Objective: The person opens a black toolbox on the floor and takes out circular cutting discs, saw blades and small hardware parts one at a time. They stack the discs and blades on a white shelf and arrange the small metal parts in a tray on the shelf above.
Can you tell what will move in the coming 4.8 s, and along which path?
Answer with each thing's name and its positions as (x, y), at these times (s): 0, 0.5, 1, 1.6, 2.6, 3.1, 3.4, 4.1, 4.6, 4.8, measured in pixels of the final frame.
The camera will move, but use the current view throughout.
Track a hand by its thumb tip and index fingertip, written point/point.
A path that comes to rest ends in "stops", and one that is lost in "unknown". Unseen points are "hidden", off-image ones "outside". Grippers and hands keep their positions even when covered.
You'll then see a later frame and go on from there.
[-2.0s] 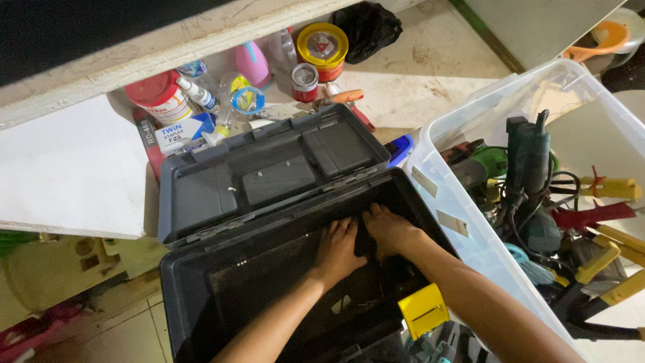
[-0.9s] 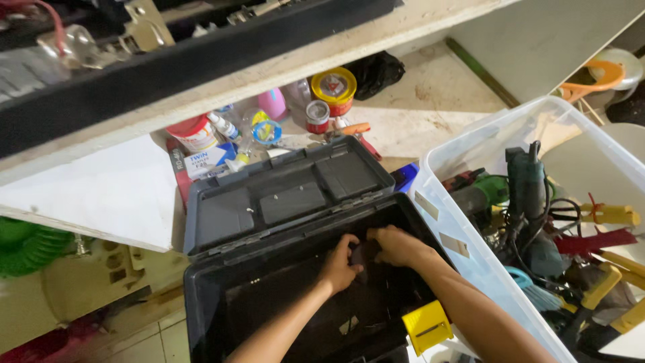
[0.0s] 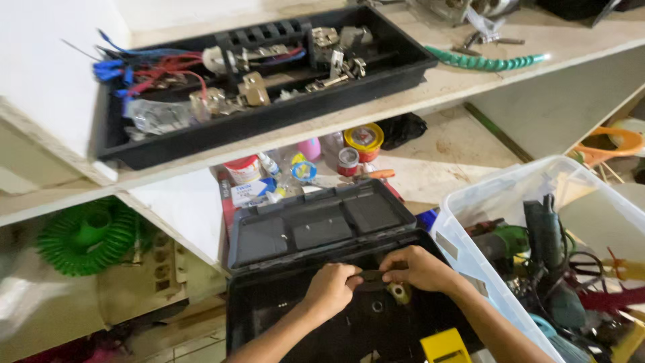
dark cutting disc with bluish label: (371, 276) (336, 233) (181, 50) outside outside outside outside hidden hidden hidden
grinding disc with yellow-green label: (399, 292) (399, 292) (399, 292) (399, 292) (399, 292) (399, 292) (399, 292) (399, 292) (399, 292) (391, 275)
left hand: (360, 280)/(362, 273) (301, 241)/(316, 237) (58, 81)/(115, 49) unknown
right hand: (387, 279)/(384, 273) (365, 237)/(358, 228) (246, 77)/(220, 56) outside outside outside outside (259, 113)/(248, 102) (398, 282)/(397, 273) (393, 283)/(392, 277)

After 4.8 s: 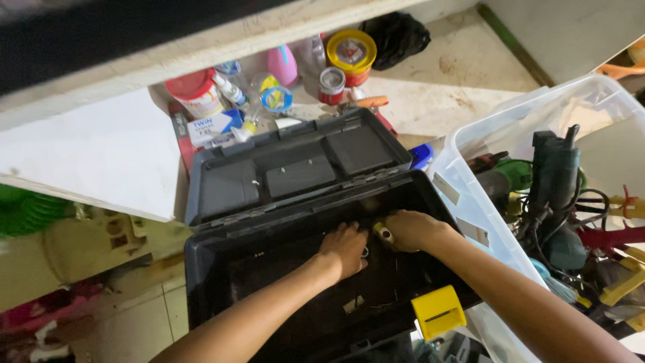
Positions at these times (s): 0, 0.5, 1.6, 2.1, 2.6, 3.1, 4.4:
black cutting disc: (364, 252) (366, 254) (324, 171) hidden hidden hidden hidden
grinding disc with yellow-green label: (384, 233) hidden outside hidden hidden hidden hidden
left hand: (362, 262)/(362, 234) (359, 265)/(359, 234) (256, 154)/(286, 111) unknown
right hand: (386, 243)/(385, 235) (382, 256)/(372, 224) (363, 137)/(335, 133) unknown

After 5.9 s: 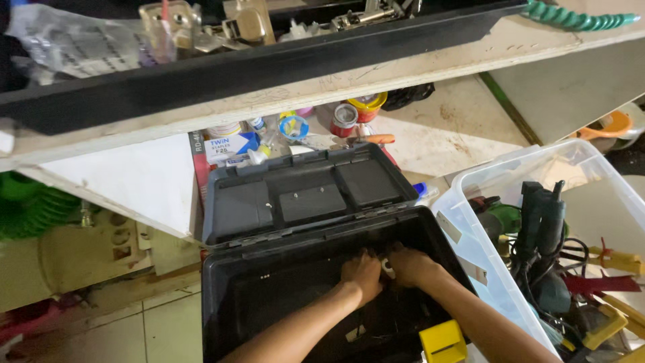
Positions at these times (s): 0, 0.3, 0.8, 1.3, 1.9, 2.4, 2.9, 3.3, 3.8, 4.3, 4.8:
grinding disc with yellow-green label: (388, 266) (384, 265) (382, 274) (359, 278) hidden hidden hidden hidden hidden hidden hidden
left hand: (381, 284)/(372, 261) (375, 275)/(369, 242) (369, 265)/(366, 259) (337, 259)/(330, 247) unknown
right hand: (394, 288)/(389, 252) (390, 285)/(388, 245) (386, 270)/(389, 261) (378, 254)/(366, 260) unknown

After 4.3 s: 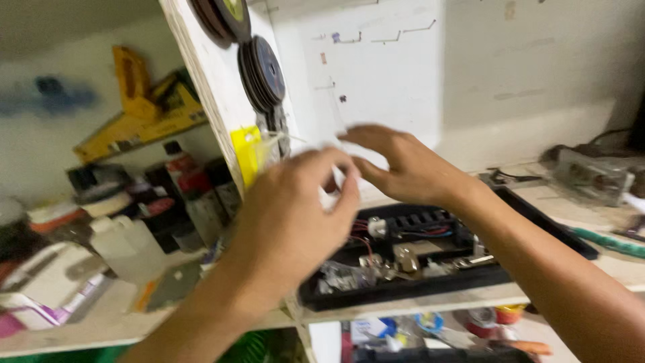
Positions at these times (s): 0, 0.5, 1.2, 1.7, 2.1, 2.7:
black tool tray with hardware and wires: (433, 247) (433, 247) (436, 247) (514, 358) outside outside
left hand: (355, 180)/(352, 176) (414, 237)/(403, 214) (400, 238)/(405, 221) (448, 326)/(456, 311) outside outside
right hand: (351, 167)/(341, 136) (449, 243)/(442, 209) (463, 221)/(446, 205) (551, 336)/(535, 297) outside outside

